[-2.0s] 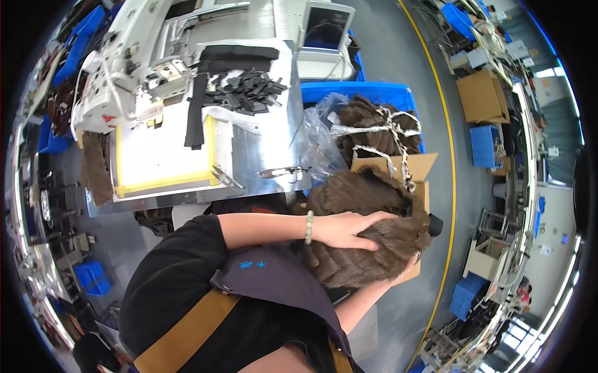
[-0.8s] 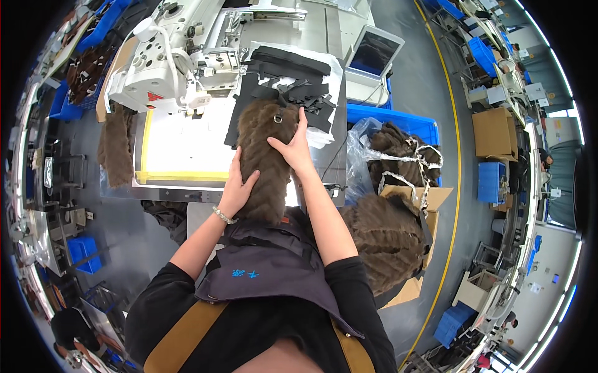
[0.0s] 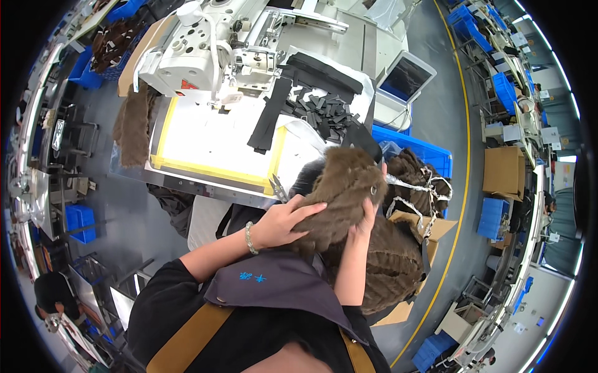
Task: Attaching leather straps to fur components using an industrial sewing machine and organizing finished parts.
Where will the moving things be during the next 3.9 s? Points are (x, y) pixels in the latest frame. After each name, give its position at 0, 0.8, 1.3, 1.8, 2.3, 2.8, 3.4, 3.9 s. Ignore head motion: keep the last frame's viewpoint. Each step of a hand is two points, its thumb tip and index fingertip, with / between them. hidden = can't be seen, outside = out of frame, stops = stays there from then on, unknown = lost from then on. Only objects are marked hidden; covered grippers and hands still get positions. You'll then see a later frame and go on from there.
stack of brown fur panels: (341, 198) (405, 260) (382, 281) (382, 286) (381, 286) (382, 283) stops
small metal tool with black cord: (337, 204) (337, 204) (337, 204) (337, 204) (337, 204) (326, 201) (342, 193) (324, 163)
metal thread snips: (278, 188) (278, 188) (278, 188) (278, 188) (295, 195) (311, 201) hidden hidden
left hand: (305, 232)/(324, 205) (394, 260)/(410, 236) (388, 275)/(390, 250) (392, 288)/(411, 266) (298, 212)/(317, 199) (302, 201)/(304, 193) (331, 193)/(340, 186) (313, 162)/(318, 157)
right hand: (364, 199)/(384, 167) (427, 268)/(452, 269) (406, 289)/(407, 302) (403, 284)/(413, 287) (406, 286)/(416, 285) stops

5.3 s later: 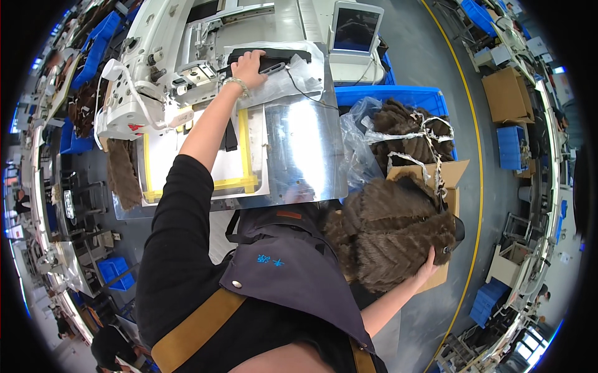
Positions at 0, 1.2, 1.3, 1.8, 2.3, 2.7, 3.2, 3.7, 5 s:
stack of brown fur panels: (404, 248) (314, 156) (281, 155) (259, 158) (259, 158) (259, 158) (262, 161) (250, 157) (230, 160)
left hand: (265, 76)/(264, 54) (292, 194)/(283, 162) (267, 187)/(251, 161) (260, 173)/(226, 149) (390, 232)/(406, 200) (401, 218)/(393, 183) (264, 135)/(240, 116) (224, 105)/(228, 100) (192, 98)/(204, 93)
right hand: (433, 246)/(443, 244) (324, 135)/(339, 106) (282, 125)/(292, 104) (301, 150)/(334, 125) (398, 242)/(424, 247) (414, 249)/(432, 257) (328, 215)/(337, 198) (268, 181)/(276, 158) (253, 194)/(250, 165)

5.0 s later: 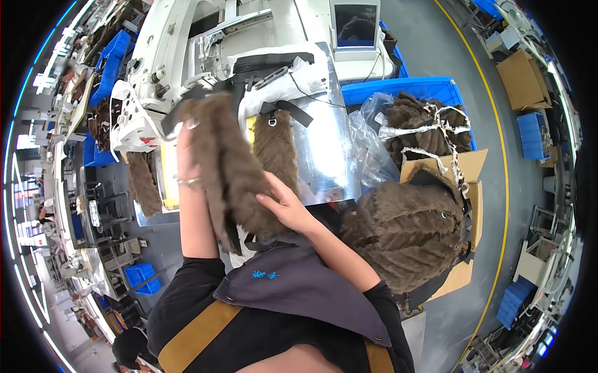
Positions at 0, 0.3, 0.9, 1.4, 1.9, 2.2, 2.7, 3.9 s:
stack of brown fur panels: (229, 168) (265, 167) (277, 168) stops
stack of brown fur panels: hidden hidden hidden hidden hidden (414, 195) (407, 198) (397, 213)
left hand: (190, 112)/(203, 107) (247, 118)/(248, 116) (257, 94)/(241, 85) (419, 204)/(409, 177) (427, 174)/(435, 172) (395, 191)/(409, 190) (382, 200)/(399, 190) (385, 212)/(391, 194)
right hand: (259, 199)/(255, 171) (272, 209)/(285, 178) (337, 232)/(353, 207) (429, 252)/(438, 253) (421, 256)/(433, 257) (423, 261)/(434, 267) (429, 261)/(451, 265) (425, 230)/(423, 219)

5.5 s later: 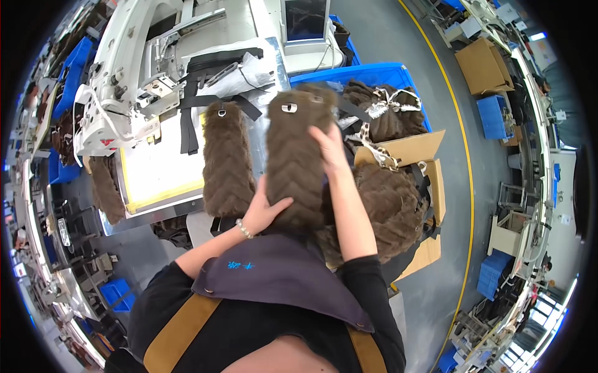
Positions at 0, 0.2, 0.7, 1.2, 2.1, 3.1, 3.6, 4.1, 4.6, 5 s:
stack of brown fur panels: (299, 159) (267, 156) stops
stack of brown fur panels: hidden hidden hidden (385, 229) (380, 227) (392, 226) (375, 224) (377, 232) (374, 232) (375, 250)
left hand: (293, 203)/(279, 168) (269, 199)/(234, 162) (347, 211)/(353, 190) (363, 248)/(369, 234) (375, 246)/(378, 233) (384, 252)/(382, 239) (353, 249)/(358, 219) (371, 240)/(378, 202) (370, 242)/(382, 211) (376, 262)/(396, 234)
right hand: (311, 130)/(314, 112) (263, 127)/(283, 97) (389, 216)/(410, 207) (404, 241)/(408, 239) (394, 232)/(402, 235) (412, 226)/(419, 222) (395, 229)/(406, 225) (404, 235)/(405, 228) (399, 229)/(404, 225) (408, 251)/(394, 235)

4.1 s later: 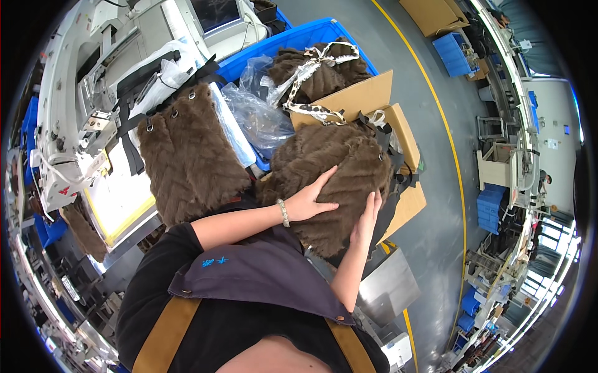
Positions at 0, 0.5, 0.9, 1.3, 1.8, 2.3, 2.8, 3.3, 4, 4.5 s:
stack of brown fur panels: (348, 196) (334, 198) (347, 220) (329, 192) (164, 150) (170, 143) (193, 159) stops
stack of brown fur panels: hidden hidden hidden hidden hidden hidden hidden hidden (343, 143) (349, 165)
left hand: (337, 207)/(335, 165) (335, 210)/(340, 173) (346, 230)/(362, 194) (312, 217)/(312, 168) (193, 188)/(161, 163) (204, 191)/(185, 159) (273, 195)/(284, 182) (311, 177)/(306, 147) (329, 126)/(321, 120) (343, 147)/(337, 139)
right hand: (374, 193)/(375, 185) (367, 187)/(374, 182) (384, 209)/(366, 195) (361, 159)/(377, 142) (170, 117)/(179, 72) (180, 123)/(192, 90) (297, 178)/(301, 164) (337, 198)/(339, 190) (333, 180)/(344, 170) (350, 170)/(376, 174)

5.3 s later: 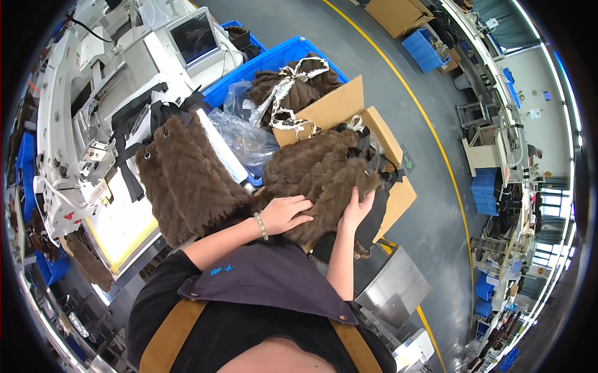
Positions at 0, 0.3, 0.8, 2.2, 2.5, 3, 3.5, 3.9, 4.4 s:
stack of brown fur panels: (335, 198) (327, 192) (329, 190) (192, 171) (190, 169) (168, 184) stops
left hand: (311, 220)/(306, 209) (309, 202)/(306, 187) (325, 199)/(314, 187) (185, 184)/(167, 173) (190, 180)/(173, 167) (159, 194)/(144, 183) (162, 195)/(140, 186) (266, 171)/(255, 143) (311, 174)/(303, 152)
right hand: (356, 185)/(364, 179) (357, 170)/(359, 167) (364, 165)/(371, 163) (196, 139)/(205, 122) (200, 176)/(208, 152) (173, 195)/(175, 162) (196, 190)/(192, 159) (298, 201)/(295, 194) (360, 209)/(374, 201)

